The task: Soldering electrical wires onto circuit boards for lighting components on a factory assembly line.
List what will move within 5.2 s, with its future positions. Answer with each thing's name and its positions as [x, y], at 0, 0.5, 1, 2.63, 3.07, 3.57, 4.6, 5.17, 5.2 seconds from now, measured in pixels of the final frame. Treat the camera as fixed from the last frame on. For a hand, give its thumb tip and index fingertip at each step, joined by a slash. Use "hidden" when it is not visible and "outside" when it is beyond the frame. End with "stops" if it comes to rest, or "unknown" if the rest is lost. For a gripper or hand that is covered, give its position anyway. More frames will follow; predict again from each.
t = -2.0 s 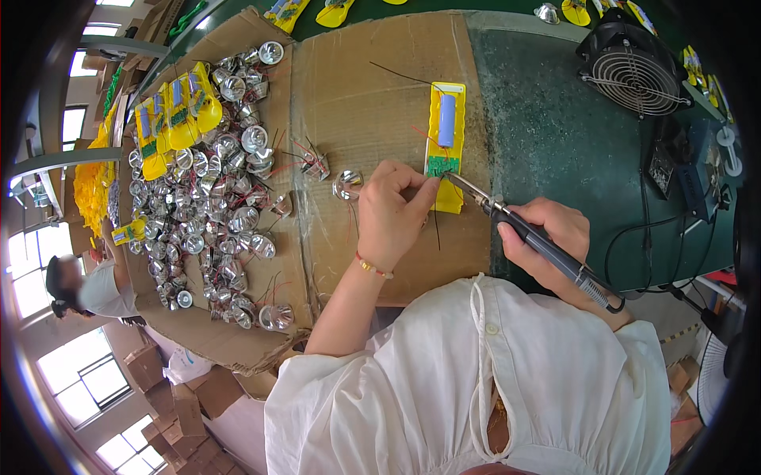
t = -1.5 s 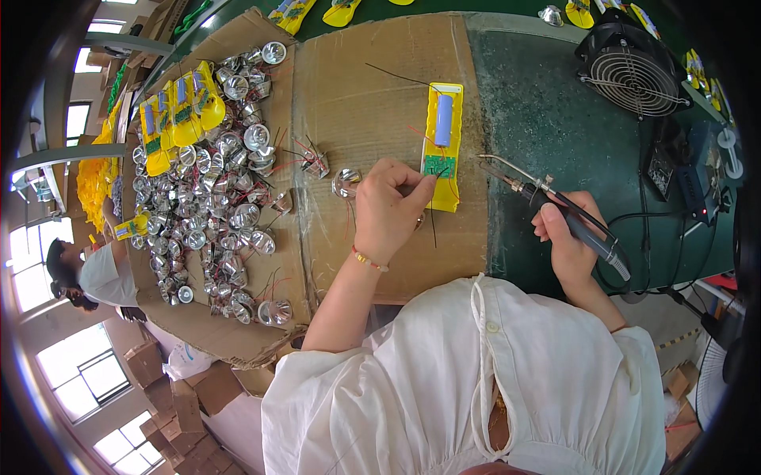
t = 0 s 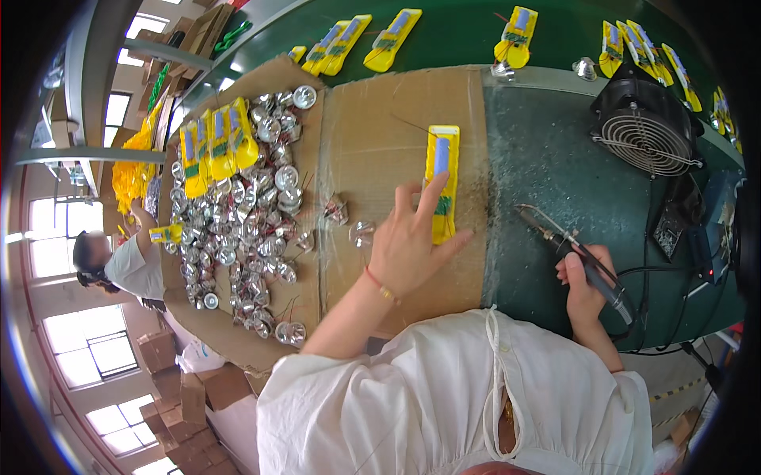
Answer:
soldering iron with solder feeder: [585, 264] [580, 285] [536, 286] [534, 282] [556, 281] [583, 272] [581, 268] [541, 293] [540, 293]
yellow housing with battery and circuit board: [441, 182] [441, 199] [441, 199] [441, 199] [441, 199] [449, 167] [531, 33] stops
silver reflector with wires: hidden hidden hidden hidden hidden [430, 245] [440, 90] stops
silver reflector with wires: [363, 233] [363, 233] [363, 233] [363, 233] [363, 233] [363, 233] [363, 233] [411, 280] [409, 281]
left hand: [458, 224]/[436, 176] [325, 197]/[315, 192] [423, 234]/[419, 233] [435, 232]/[432, 230] [433, 231]/[428, 230] [433, 196]/[430, 197] [341, 262]/[329, 257] [410, 247]/[409, 245] [412, 245]/[411, 244]
right hand: [570, 253]/[575, 249] [560, 269]/[565, 262] [507, 268]/[517, 261] [498, 265]/[509, 260] [536, 264]/[541, 259] [559, 252]/[561, 250] [561, 249]/[562, 246] [514, 276]/[522, 267] [510, 275]/[518, 267]

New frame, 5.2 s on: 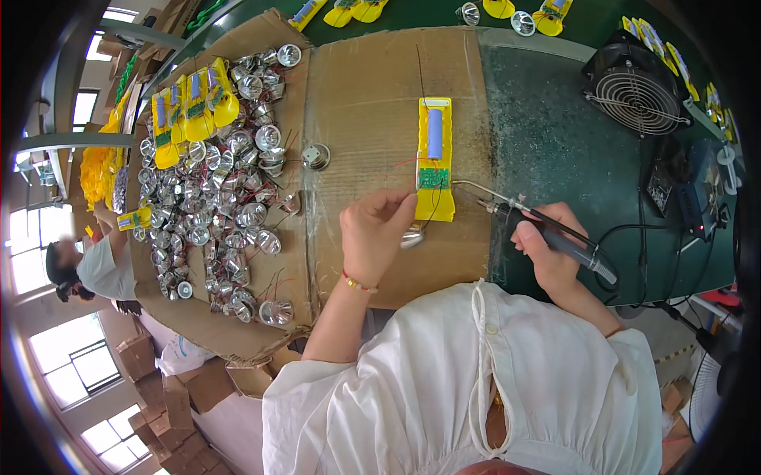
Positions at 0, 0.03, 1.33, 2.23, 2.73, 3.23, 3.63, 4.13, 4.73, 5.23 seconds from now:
soldering iron with solder feeder: [554, 237] [553, 238] [550, 233] [564, 221] [584, 220] [578, 220] [588, 210] [583, 223] [543, 229] [550, 225]
yellow housing with battery and circuit board: [435, 159] [435, 159] [435, 159] [435, 159] [454, 101] [477, 6] stops
yellow housing with battery and circuit board: [370, 8] [370, 8] [370, 8] [370, 8] [370, 8] [415, 4] [431, 155] stops
silver reflector with wires: [411, 236] [409, 237] [416, 235] [419, 234] [452, 172] [454, 16] stops
silver reflector with wires: [315, 157] [315, 157] [315, 157] [315, 157] [315, 157] [315, 157] [315, 157] [360, 191] [418, 238] [422, 237]
left hand: [409, 200]/[406, 199] [410, 199]/[408, 199] [421, 195]/[418, 191] [426, 196]/[421, 197] [430, 141]/[428, 147] [412, 38]/[403, 40] [375, 166]/[358, 175] [381, 181]/[377, 169] [422, 200]/[419, 203] [423, 199]/[420, 202]
right hand: [525, 222]/[531, 213] [521, 221]/[527, 213] [515, 216]/[522, 210] [541, 203]/[542, 199] [559, 200]/[561, 200] [555, 201]/[558, 201] [567, 189]/[567, 191] [561, 201]/[561, 202] [506, 216]/[517, 208] [514, 210]/[522, 204]

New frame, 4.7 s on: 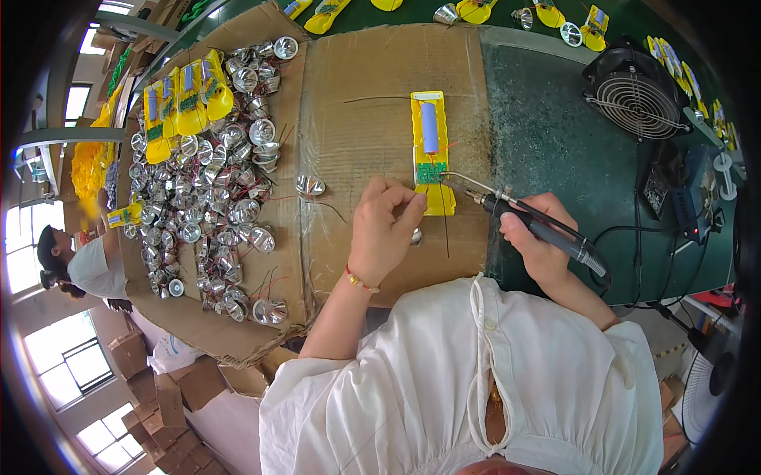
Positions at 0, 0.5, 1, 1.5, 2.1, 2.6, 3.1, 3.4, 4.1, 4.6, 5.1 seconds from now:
soldering iron with solder feeder: [542, 229] [549, 226] [543, 223] [538, 219] [550, 222] [545, 220] [570, 222] [574, 220] [567, 228] [577, 216] [571, 227]
yellow housing with battery and circuit board: [430, 152] [430, 152] [430, 152] [430, 152] [430, 152] [430, 152] [430, 152] [439, 108] outside stops
yellow housing with battery and circuit board: [386, 4] [386, 4] [386, 4] [386, 4] [386, 4] [386, 4] [386, 4] [386, 4] [416, 16] [428, 153] [428, 153]
silver reflector with wires: [415, 236] [419, 234] [411, 232] [403, 230] [404, 226] [403, 228] [400, 228] [419, 186] outside stops
left hand: [420, 198]/[416, 201] [421, 196]/[417, 199] [421, 188]/[413, 195] [423, 186]/[411, 199] [421, 185]/[407, 200] [421, 185]/[408, 202] [415, 184]/[404, 200] [416, 152]/[410, 158] [392, 35]/[390, 38] [335, 224]/[331, 213] [354, 203]/[350, 181]
right hand: [506, 215]/[517, 207] [514, 209]/[522, 204] [509, 208]/[516, 202] [501, 203]/[507, 199] [512, 204]/[519, 199] [515, 202]/[520, 196] [547, 202]/[550, 200] [545, 200]/[548, 198] [537, 210]/[544, 207] [554, 195]/[555, 193] [546, 209]/[549, 203]

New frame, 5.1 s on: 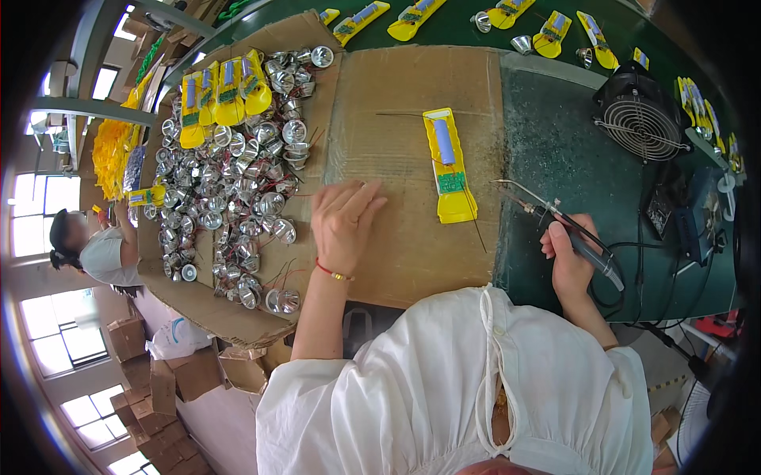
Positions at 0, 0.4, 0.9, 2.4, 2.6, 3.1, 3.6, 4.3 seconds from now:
soldering iron with solder feeder: [578, 242] [571, 238] [551, 243] [569, 245] [555, 238] [550, 228] [576, 237] [580, 234]
yellow housing with battery and circuit board: [448, 165] [448, 165] [448, 165] [448, 165] [448, 165] [448, 165] [457, 159] [523, 25]
yellow housing with battery and circuit board: [416, 18] [416, 18] [416, 18] [416, 18] [416, 18] [416, 18] [416, 18] [463, 12]
silver reflector with wires: [352, 187] [362, 192] [441, 235] [442, 224] [443, 235] [443, 233] [444, 223] [499, 28]
left hand: [377, 204]/[376, 182] [366, 208]/[362, 195] [445, 199]/[439, 202] [461, 215]/[453, 211] [449, 204]/[442, 208] [449, 203]/[439, 210] [439, 196]/[435, 205] [456, 36]/[429, 15]
right hand: [555, 223]/[558, 219] [549, 220]/[552, 217] [522, 229]/[531, 223] [543, 227]/[547, 222] [524, 222]/[530, 217] [517, 211]/[521, 208] [549, 215]/[552, 213] [554, 214]/[558, 212]

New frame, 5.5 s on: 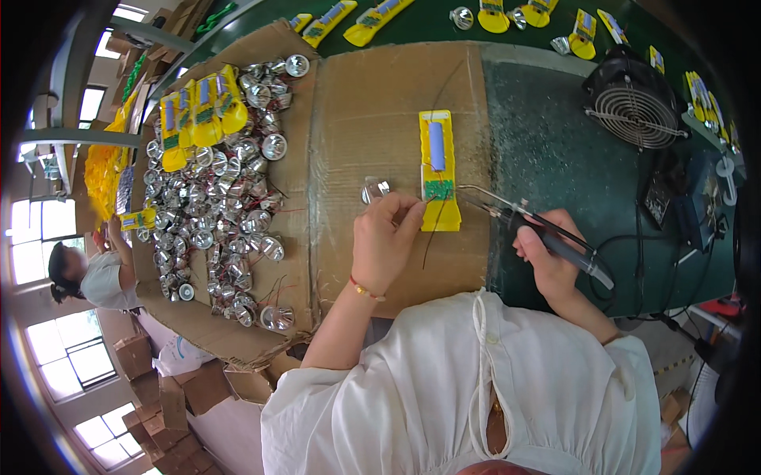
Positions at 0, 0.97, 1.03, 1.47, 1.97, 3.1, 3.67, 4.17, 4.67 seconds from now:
soldering iron with solder feeder: [556, 245] [552, 242] [554, 242] [552, 245] [546, 241] [576, 234] [581, 231] [580, 223] [580, 234]
yellow housing with battery and circuit board: [377, 19] [377, 19] [377, 19] [377, 19] [377, 19] [377, 19] outside [442, 131] [442, 171]
silver reflector with wires: hidden hidden hidden hidden hidden [430, 251] [463, 39] stops
left hand: [415, 204]/[412, 207] [425, 208]/[419, 213] [425, 208]/[419, 213] [427, 207]/[419, 211] [430, 203]/[421, 214] [427, 215]/[420, 223] [437, 13]/outside [448, 185]/[425, 160] [394, 182]/[395, 169]
right hand: [523, 227]/[529, 219] [514, 226]/[521, 219] [522, 224]/[527, 216] [521, 227]/[525, 219] [514, 226]/[519, 218] [546, 210]/[546, 208] [554, 210]/[555, 210] [558, 203]/[556, 203] [557, 210]/[556, 210]

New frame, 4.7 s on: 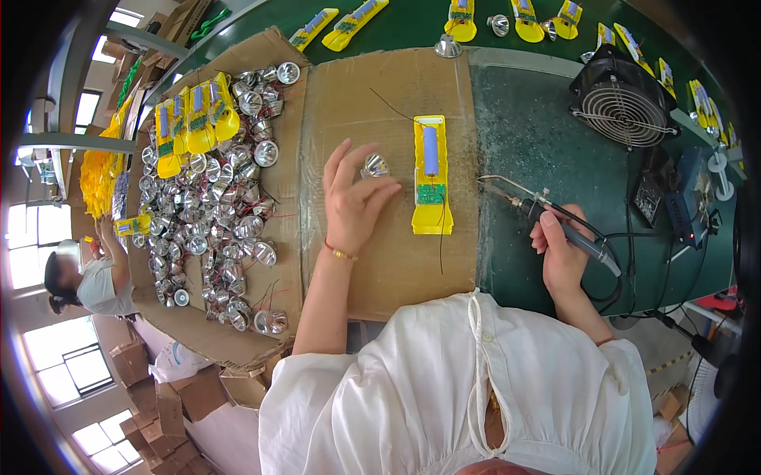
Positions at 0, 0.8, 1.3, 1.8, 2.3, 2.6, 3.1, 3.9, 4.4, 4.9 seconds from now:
soldering iron with solder feeder: [571, 234] [543, 247] [544, 245] [539, 243] [543, 243] [533, 237] [545, 234] [568, 231] [572, 226] [577, 214]
yellow housing with battery and circuit board: [430, 175] [430, 175] [430, 175] [430, 175] [430, 175] [430, 175] [430, 175] [443, 58] [455, 8] [455, 8]
yellow housing with battery and circuit board: [354, 24] [354, 24] [354, 24] [354, 24] [354, 24] [354, 24] [354, 24] [354, 24] [402, 63] [414, 170]
silver reflector with wires: [375, 167] hidden hidden hidden hidden hidden hidden [427, 116] [434, 34] [434, 34]
left hand: [386, 184]/[386, 171] [422, 208]/[418, 210] [423, 205]/[418, 210] [422, 205]/[417, 212] [421, 203]/[417, 211] [422, 201]/[416, 211] [422, 197]/[417, 209] [430, 81]/[423, 86] [410, 93]/[394, 70] [300, 275]/[247, 290]
right hand: [547, 210]/[546, 211] [510, 229]/[516, 223] [511, 227]/[516, 221] [507, 227]/[512, 221] [513, 225]/[518, 217] [500, 222]/[505, 217] [509, 211]/[511, 210] [541, 211]/[544, 210] [549, 209]/[550, 208] [551, 196]/[548, 196]

